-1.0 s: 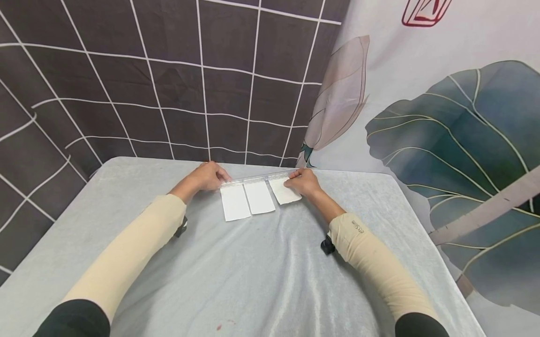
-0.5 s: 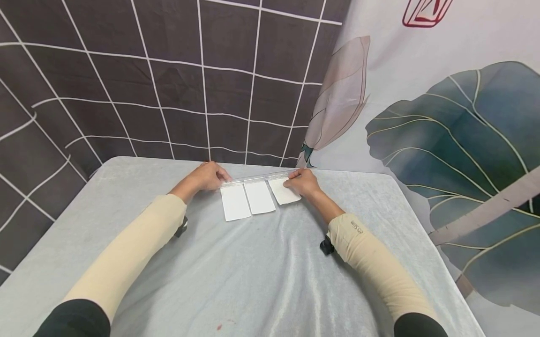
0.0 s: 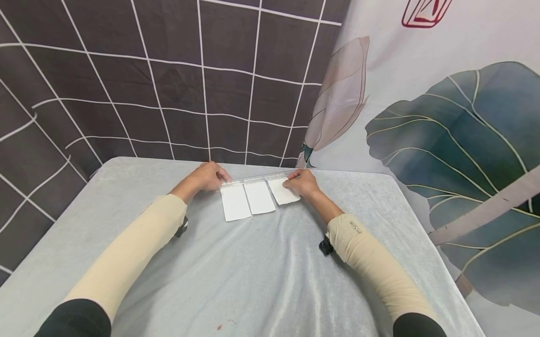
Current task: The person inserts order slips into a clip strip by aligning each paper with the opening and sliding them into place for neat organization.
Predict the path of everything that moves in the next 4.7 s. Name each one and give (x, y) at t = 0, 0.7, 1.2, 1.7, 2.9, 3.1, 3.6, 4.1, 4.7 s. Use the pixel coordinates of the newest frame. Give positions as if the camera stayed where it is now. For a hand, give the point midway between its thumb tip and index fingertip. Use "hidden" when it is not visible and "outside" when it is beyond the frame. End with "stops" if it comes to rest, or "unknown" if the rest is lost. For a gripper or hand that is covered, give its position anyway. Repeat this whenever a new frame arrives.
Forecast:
left hand: (224, 183) (224, 184) (224, 184) (221, 186) (221, 185) (221, 185) (224, 183) (224, 175) (227, 170)
right hand: (290, 182) (289, 183) (292, 181) (299, 175) (297, 172) (297, 173) stops

